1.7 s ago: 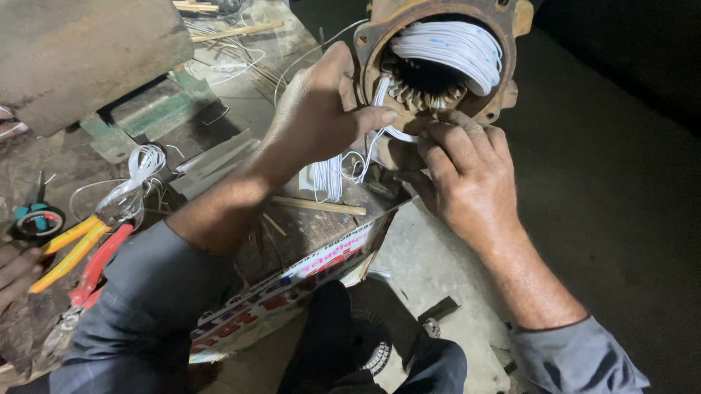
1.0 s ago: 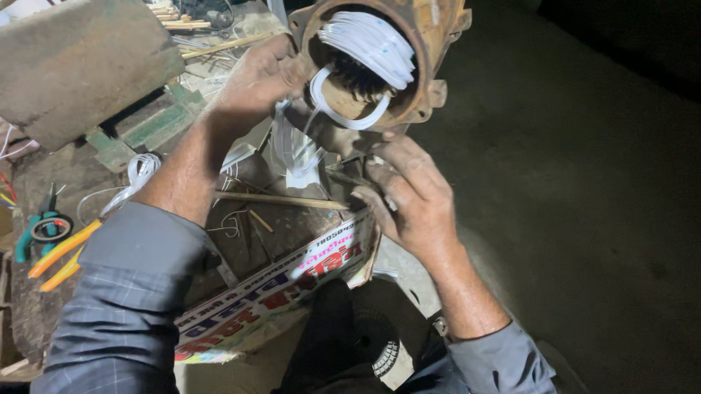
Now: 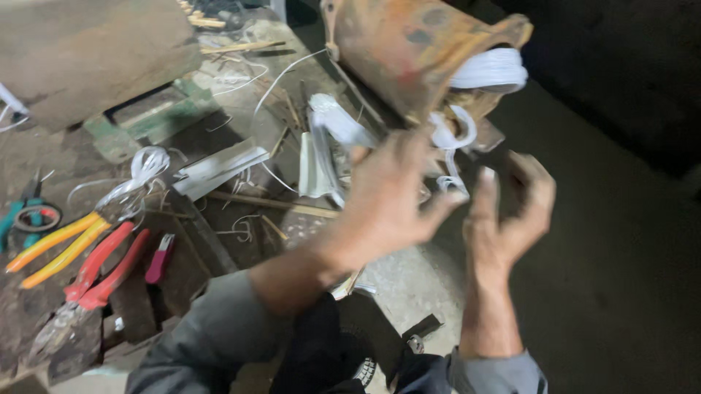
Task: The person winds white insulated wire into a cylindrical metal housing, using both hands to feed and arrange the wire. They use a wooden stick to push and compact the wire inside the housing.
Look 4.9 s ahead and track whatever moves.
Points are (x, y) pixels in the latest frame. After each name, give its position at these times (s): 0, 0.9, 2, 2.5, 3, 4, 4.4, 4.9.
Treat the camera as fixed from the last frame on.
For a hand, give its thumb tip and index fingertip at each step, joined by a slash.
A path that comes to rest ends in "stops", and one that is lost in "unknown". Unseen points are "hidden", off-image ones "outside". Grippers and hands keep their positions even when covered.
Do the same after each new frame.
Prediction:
rusty cylindrical motor housing: (422, 60) (398, 57) (428, 91) (431, 91) stops
left hand: (459, 198)/(432, 122) (337, 93)/(323, 60) (401, 205)/(416, 137) (402, 186)/(417, 147) (414, 199)/(412, 170) (390, 190)/(403, 185) (377, 205)/(370, 193) (405, 187)/(334, 128)
right hand: (487, 164)/(511, 156) (500, 258)/(506, 258) (447, 198)/(441, 158) (438, 176)/(436, 158) (436, 183)/(437, 166) (434, 197)/(434, 182) (462, 192)/(496, 174) (440, 156)/(476, 130)

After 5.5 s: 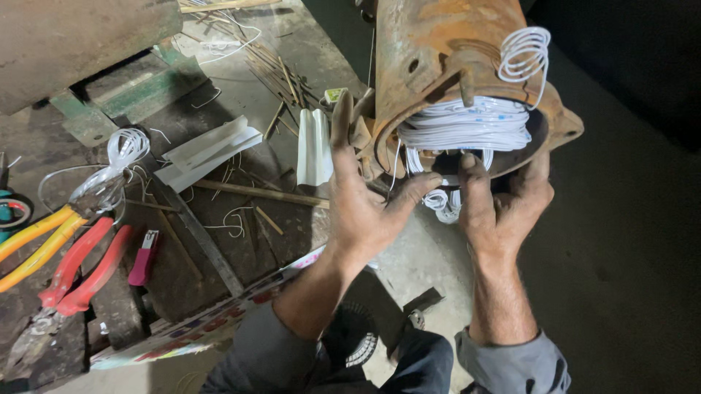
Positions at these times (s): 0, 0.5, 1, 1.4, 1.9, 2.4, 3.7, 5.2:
rusty cylindrical motor housing: (460, 85) (461, 85) (453, 70) (465, 69) (495, 55) (512, 17) (488, 34) (471, 50)
left hand: (438, 184)/(341, 104) (400, 162)/(329, 111) (390, 180)/(386, 174) (319, 131)/(305, 118) (338, 106)/(304, 58) (388, 156)/(379, 120) (396, 51)/(411, 15) unknown
right hand: (475, 160)/(501, 131) (463, 186)/(500, 163) (436, 185)/(440, 151) (460, 191)/(464, 163) (620, 144)/(636, 112) (625, 22)/(622, 7) (598, 41)/(582, 8) (461, 173)/(566, 122)

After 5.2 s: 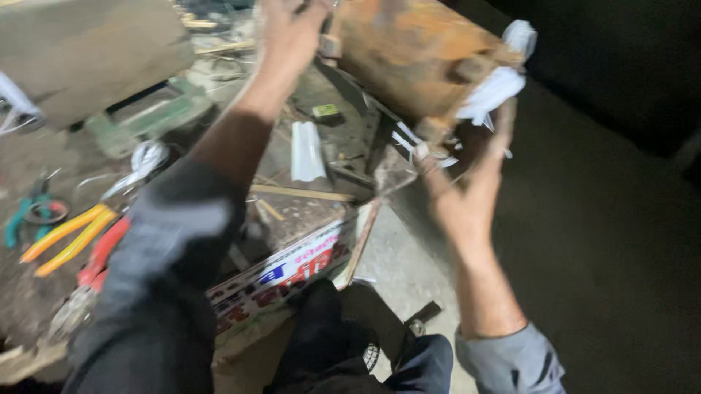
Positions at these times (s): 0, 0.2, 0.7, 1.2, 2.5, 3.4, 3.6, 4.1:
rusty cylindrical motor housing: (422, 60) (424, 72) (415, 75) (420, 82) stops
folded white insulation paper: (307, 152) (307, 152) (307, 152) (307, 152) (310, 142) (352, 187) (364, 175) (355, 187)
folded white insulation paper: (215, 163) (215, 163) (215, 163) (215, 163) (215, 163) (215, 163) (215, 163) (233, 152)
right hand: (428, 158)/(503, 111) (473, 187)/(494, 173) (435, 144)/(463, 106) (419, 156)/(458, 116) (372, 281)/(378, 268) (379, 231)/(386, 202) (376, 226)/(377, 219) (370, 224)/(375, 230)

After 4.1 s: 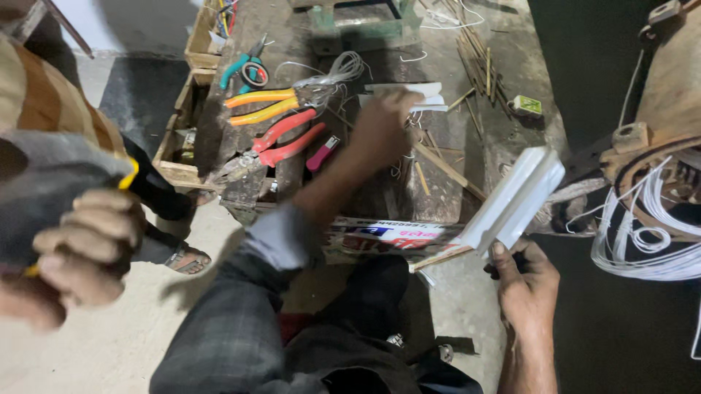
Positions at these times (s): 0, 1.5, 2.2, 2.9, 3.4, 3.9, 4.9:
folded white insulation paper: (513, 202) (535, 284) (691, 271) outside outside hidden hidden
folded white insulation paper: (422, 102) (411, 116) (411, 116) (411, 116) (411, 116) (411, 116) (532, 254)
folded white insulation paper: (411, 90) (373, 90) stops
left hand: (411, 134)/(418, 103) (524, 259)/(545, 238) (656, 281)/outside (650, 251)/outside (521, 221)/(548, 194) (396, 89)/(393, 72) (529, 254)/(547, 207)
right hand: (496, 246)/(496, 254) (530, 313)/(547, 308) (681, 352)/(683, 336) (700, 302)/outside outside (697, 295)/outside (527, 250)/(530, 238)

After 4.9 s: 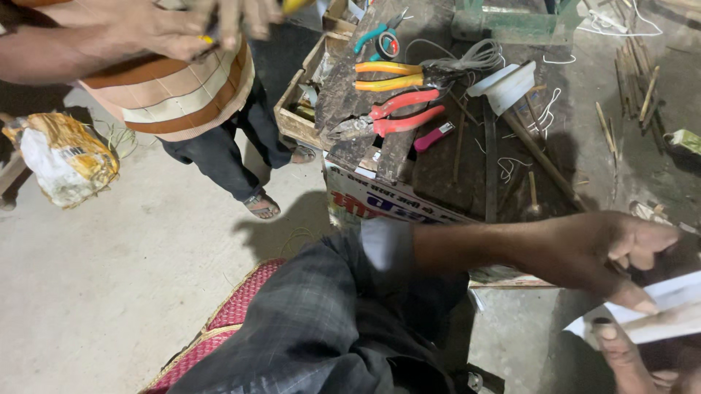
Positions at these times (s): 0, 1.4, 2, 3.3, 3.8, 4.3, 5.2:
folded white insulation paper: (646, 312) (641, 317) outside outside hidden hidden outside
left hand: (640, 311)/(683, 267) (635, 290)/(648, 271) (642, 290)/(671, 256) outside (595, 282)/(617, 269) (580, 271)/(593, 261) (565, 257)/(568, 247)
right hand: (628, 307)/(637, 295) (634, 330)/(645, 313) outside outside outside outside outside

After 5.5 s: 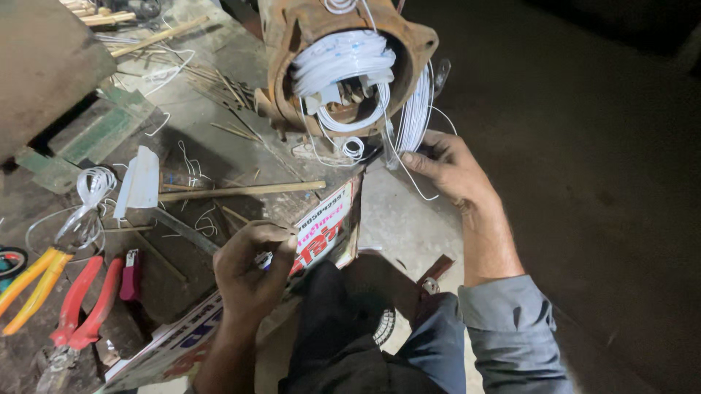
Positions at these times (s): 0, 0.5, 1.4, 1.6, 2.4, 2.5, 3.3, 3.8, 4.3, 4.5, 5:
large white wire coil: (415, 115) (420, 110) (411, 116) (413, 116) (410, 90) (417, 81) outside (680, 96) (586, 164) (344, 171) (402, 279)
left hand: (288, 240)/(283, 236) (341, 245)/(340, 239) (371, 229)/(370, 217) (365, 233)/(364, 222) (353, 261)/(351, 254) (350, 262)/(349, 256) (360, 273)/(359, 267) (334, 240)/(335, 231) (419, 298)/(442, 274) (429, 254)/(414, 237) (365, 315)/(363, 266)
right hand: (405, 161)/(398, 142) (419, 135)/(411, 124) (489, 114)/(479, 117) (467, 124)/(457, 131) (414, 94)/(409, 92) (434, 79)/(429, 82) outside (503, 177)/(608, 167) (421, 233)/(490, 237) (430, 270)/(477, 254) (526, 208)/(554, 166)

